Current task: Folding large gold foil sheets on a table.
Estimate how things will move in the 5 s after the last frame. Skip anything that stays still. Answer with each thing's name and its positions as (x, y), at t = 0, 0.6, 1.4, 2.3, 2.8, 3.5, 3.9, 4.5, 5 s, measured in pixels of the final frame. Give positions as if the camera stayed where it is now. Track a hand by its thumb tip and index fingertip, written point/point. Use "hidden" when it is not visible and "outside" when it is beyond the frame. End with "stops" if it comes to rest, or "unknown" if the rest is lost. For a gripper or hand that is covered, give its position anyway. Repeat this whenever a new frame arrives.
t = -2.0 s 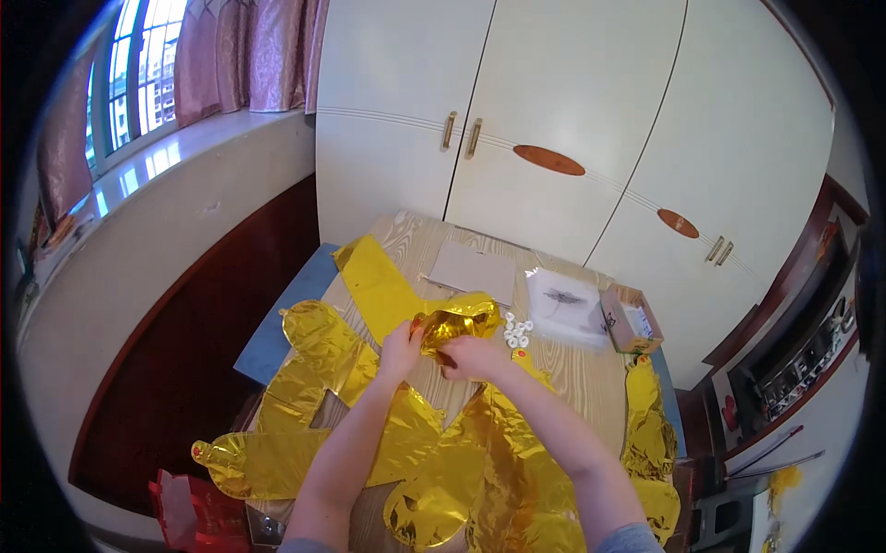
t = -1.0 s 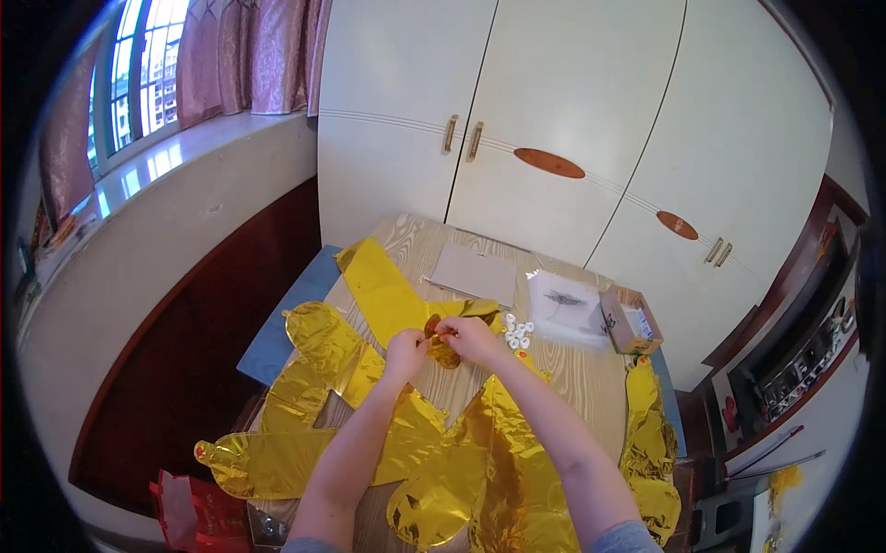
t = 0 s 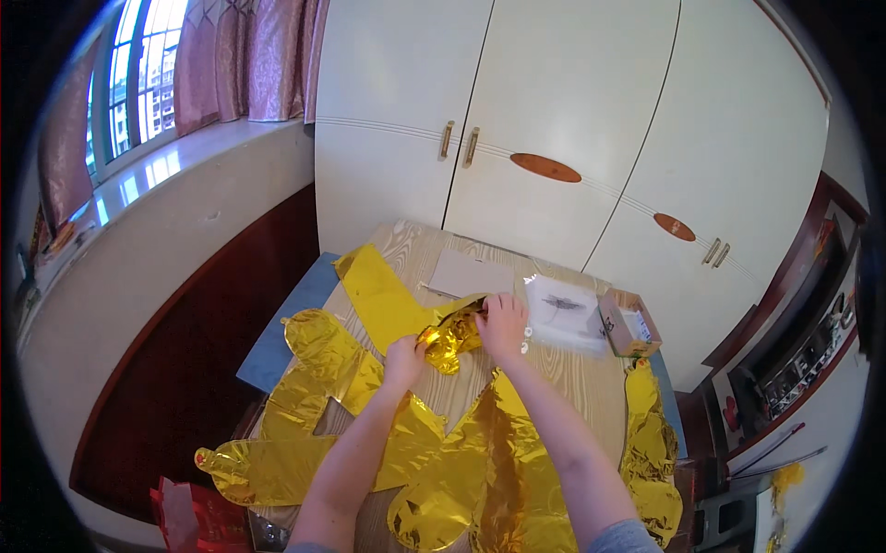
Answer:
gold foil balloon sheet: (443, 346) (431, 340) (353, 209) (238, 199) (131, 239) (514, 444) (526, 502) (533, 489) (526, 486)
curled gold foil balloon sheet: (468, 315) (462, 321) hidden (391, 326) (393, 326) (419, 338) stops
left hand: (424, 343)/(418, 345) (415, 337)/(410, 339) (322, 179)/(317, 177) (190, 129)/(187, 123) (94, 165)/(95, 157) outside outside outside outside
right hand: (473, 313)/(481, 310) (434, 355)/(459, 341) unknown

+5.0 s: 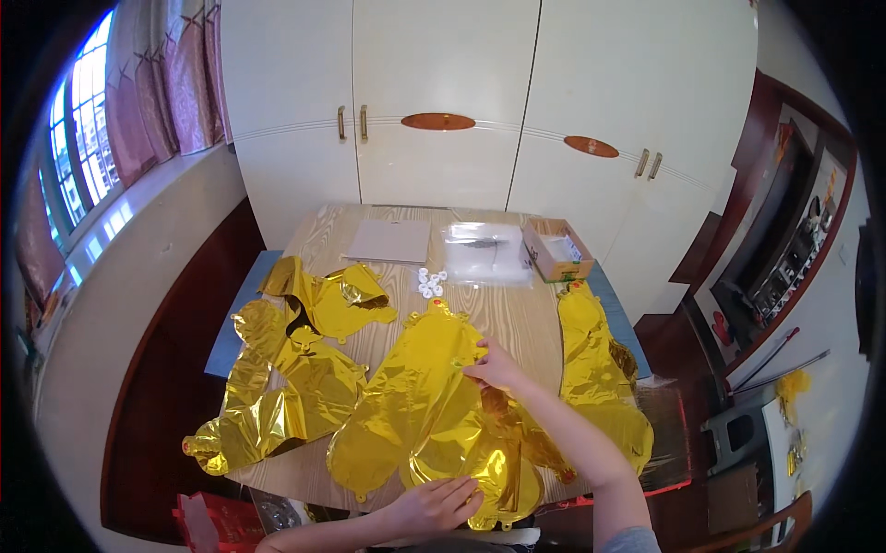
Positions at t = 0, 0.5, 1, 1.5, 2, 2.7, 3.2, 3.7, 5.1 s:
left hand: (463, 506)/(476, 494) (468, 524)/(476, 498) (445, 404)/(446, 362) (447, 407)/(454, 370) (440, 401)/(450, 370) (446, 406)/(451, 369) unknown
right hand: (462, 369)/(476, 347) (467, 379)/(472, 363) (469, 377)/(471, 365) (475, 365)/(479, 346) (465, 326)/(467, 314) (440, 316)/(438, 308) unknown

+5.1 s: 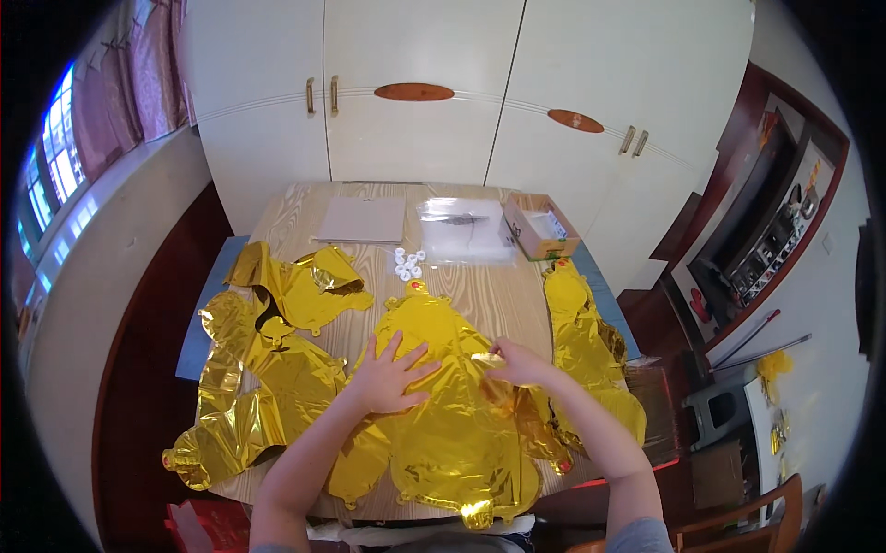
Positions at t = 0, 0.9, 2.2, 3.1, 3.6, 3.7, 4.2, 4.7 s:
left hand: (427, 398)/(436, 362) (425, 398)/(425, 366) (451, 441)/(469, 401) unknown
right hand: (483, 375)/(493, 357) (469, 399)/(463, 370) (517, 455)/(522, 444) (523, 507)/(512, 516) (475, 510)/(481, 502) (466, 516)/(468, 504) (465, 521)/(461, 504) (483, 487)/(481, 461)

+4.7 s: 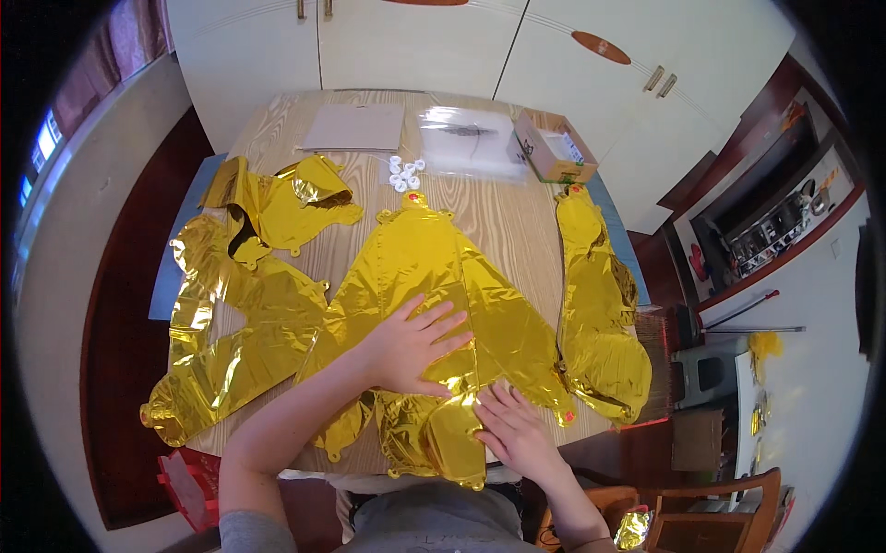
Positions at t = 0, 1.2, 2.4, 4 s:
large forked gold foil balloon sheet: (505, 318) (505, 318) (505, 318) (478, 302)
left hand: (449, 395)/(469, 333) (435, 402)/(462, 370) (438, 409)/(475, 389) (460, 348)/(464, 313)
right hand: (478, 436)/(477, 406) (478, 460)/(474, 371) (500, 448)/(500, 428) (502, 351)/(518, 319)

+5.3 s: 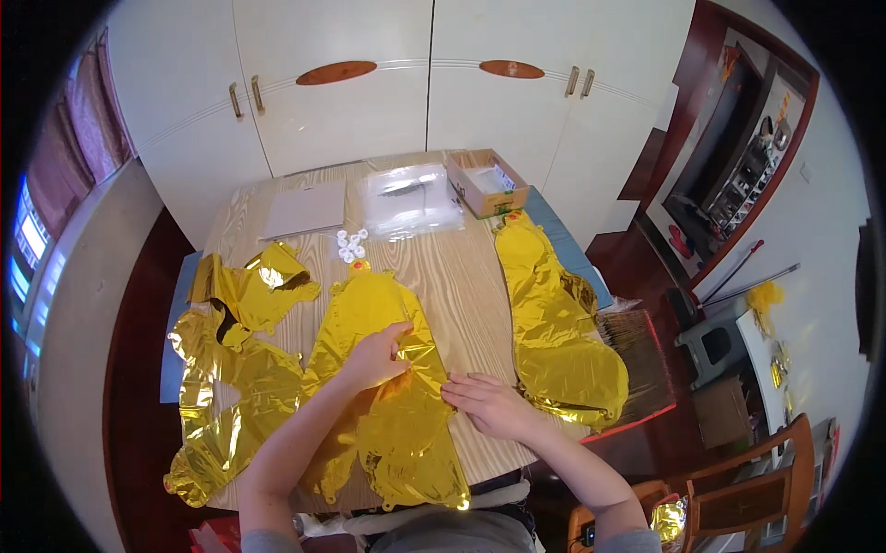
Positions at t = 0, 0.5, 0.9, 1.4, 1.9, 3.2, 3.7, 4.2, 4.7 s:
large forked gold foil balloon sheet: (346, 362) (340, 358) (351, 385) (351, 387) (339, 382) (351, 395) (352, 404) (353, 397) (349, 378)
left hand: (408, 368)/(407, 327) (419, 341)/(408, 317) (420, 316)/(407, 319) (414, 321)/(404, 320) (442, 386)/(444, 363) (427, 364)/(412, 294) (428, 367)/(411, 297) (429, 343)/(407, 277) (416, 298)/(384, 249)
right hand: (470, 409)/(446, 393) (470, 411)/(445, 398) (470, 411)/(444, 398) (471, 412)/(447, 401) (471, 413)/(449, 403) (456, 363)/(436, 350) (486, 411)/(453, 402) stops

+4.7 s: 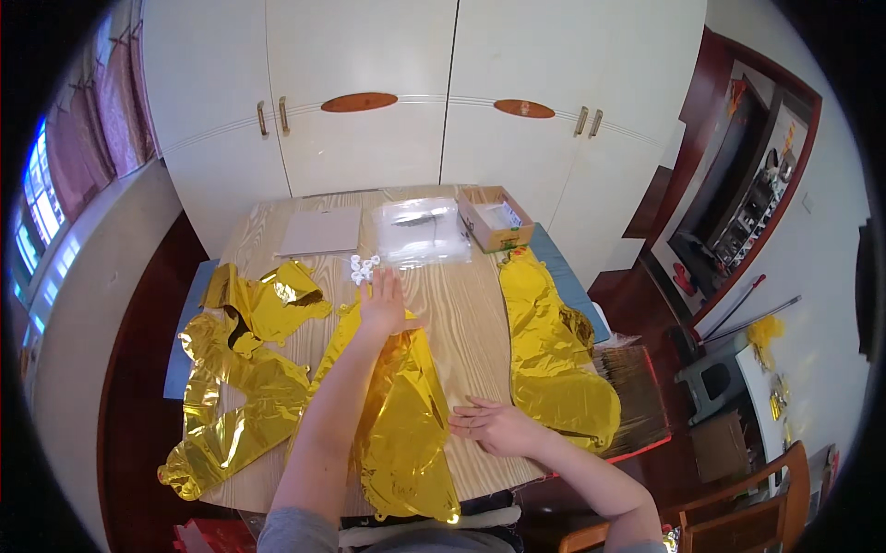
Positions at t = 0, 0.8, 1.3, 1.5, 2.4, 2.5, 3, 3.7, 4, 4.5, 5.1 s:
large forked gold foil balloon sheet: (353, 394) (342, 402) (350, 396) (351, 395) (348, 418) (346, 423) (353, 420) (396, 398) (398, 385) stops
left hand: (422, 324)/(394, 276) (363, 452)/(348, 401) (378, 441)/(363, 391) (379, 441)/(364, 390) (319, 465)/(291, 445) (312, 480)/(283, 466) (339, 472)/(332, 464) (392, 420)/(381, 389) (389, 404)/(374, 360) (391, 399)/(378, 355) (387, 399)/(373, 347)
right hand: (482, 435)/(451, 427) (429, 401)/(437, 364) (426, 403)/(437, 365) (425, 407)/(436, 365) (423, 421)/(428, 374) (427, 425)/(432, 378) (434, 425)/(439, 379) (429, 415)/(427, 405) (431, 420)/(427, 416) stops

